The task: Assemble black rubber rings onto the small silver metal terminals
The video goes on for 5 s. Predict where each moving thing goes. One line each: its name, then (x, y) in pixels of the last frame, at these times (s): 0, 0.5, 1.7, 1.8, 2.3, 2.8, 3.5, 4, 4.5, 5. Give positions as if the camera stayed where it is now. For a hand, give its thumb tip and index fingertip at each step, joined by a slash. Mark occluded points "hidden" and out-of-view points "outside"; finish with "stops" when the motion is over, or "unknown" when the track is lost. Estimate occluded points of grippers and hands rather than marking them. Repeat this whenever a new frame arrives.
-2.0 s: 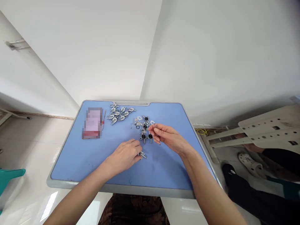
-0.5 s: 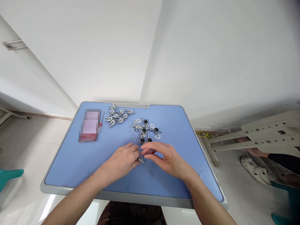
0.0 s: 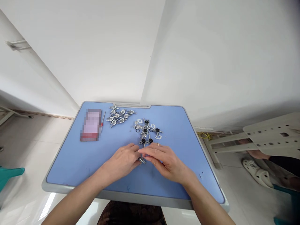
small thin screwdriver: hidden hidden hidden hidden hidden (143, 156) (154, 148) (145, 151) (154, 147) (148, 165)
left hand: (142, 159)/(140, 159) (141, 159)/(140, 158) (142, 159)/(141, 158) (142, 160)/(141, 157) (142, 160)/(142, 158) (142, 160)/(140, 158) (142, 166)/(132, 159) (135, 176)/(138, 175) (139, 173)/(138, 174) (136, 162)/(139, 158)
right hand: (148, 156)/(138, 152) (145, 156)/(138, 153) (148, 157)/(140, 153) (149, 156)/(140, 152) (147, 155)/(140, 150) (148, 157)/(143, 156) (154, 143)/(154, 141) (146, 144)/(143, 141) (154, 142)/(150, 140) (146, 165)/(148, 166)

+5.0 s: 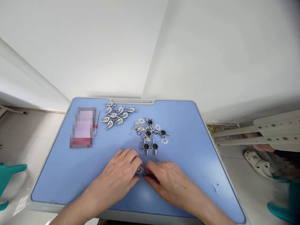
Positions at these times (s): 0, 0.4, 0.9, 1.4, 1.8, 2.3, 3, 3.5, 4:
silver metal terminal: (140, 171) (142, 169) (142, 170) (142, 169) (144, 168) (140, 165) stops
left hand: (137, 173)/(140, 169) (135, 169)/(137, 172) (135, 168)/(139, 173) (136, 168)/(139, 172) (135, 167)/(138, 172) (135, 164)/(137, 166) (135, 163)/(138, 163) (134, 163)/(137, 165) (135, 163)/(137, 165)
right hand: (148, 175)/(151, 176) (151, 169)/(152, 175) (150, 169)/(152, 174) (151, 169)/(152, 173) (150, 167)/(152, 171) (152, 153)/(152, 156) (132, 131)/(132, 133) (135, 131)/(132, 132) (141, 140)/(140, 143)

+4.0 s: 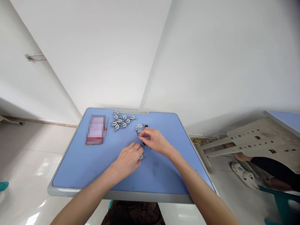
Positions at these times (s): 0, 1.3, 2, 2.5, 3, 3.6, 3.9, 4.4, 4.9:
silver metal terminal: (142, 157) hidden (140, 156) (139, 155) (136, 151) stops
small thin screwdriver: hidden (150, 151) (155, 150) (159, 149) (155, 142) (150, 146) (147, 149) (145, 148) (143, 147)
right hand: (142, 138)/(141, 140) (145, 153)/(147, 157) (143, 151)/(145, 154) (154, 140)/(150, 142) (159, 133)/(154, 135) (153, 141)/(150, 139) (150, 144)/(148, 142) (147, 146)/(145, 145) (145, 146)/(144, 145)

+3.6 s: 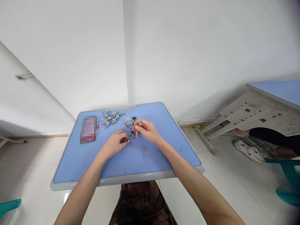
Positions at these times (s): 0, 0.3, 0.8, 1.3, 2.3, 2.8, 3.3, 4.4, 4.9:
small thin screwdriver: (135, 132) (132, 134) (130, 134) (129, 134) (126, 135) (127, 134) (126, 133) stops
right hand: (135, 126)/(134, 126) (133, 129)/(133, 129) (131, 132)/(131, 132) (130, 132)/(129, 132) (129, 132)/(122, 127) stops

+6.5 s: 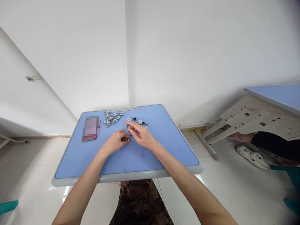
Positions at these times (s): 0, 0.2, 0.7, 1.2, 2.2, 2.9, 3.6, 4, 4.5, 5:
right hand: (130, 130)/(125, 125) (129, 129)/(129, 127) (128, 128)/(129, 125) (129, 126)/(130, 123) (128, 129)/(130, 127) (130, 132)/(129, 133) (132, 132)/(127, 130) (129, 133)/(128, 129) (129, 132)/(125, 128) (129, 132)/(122, 127)

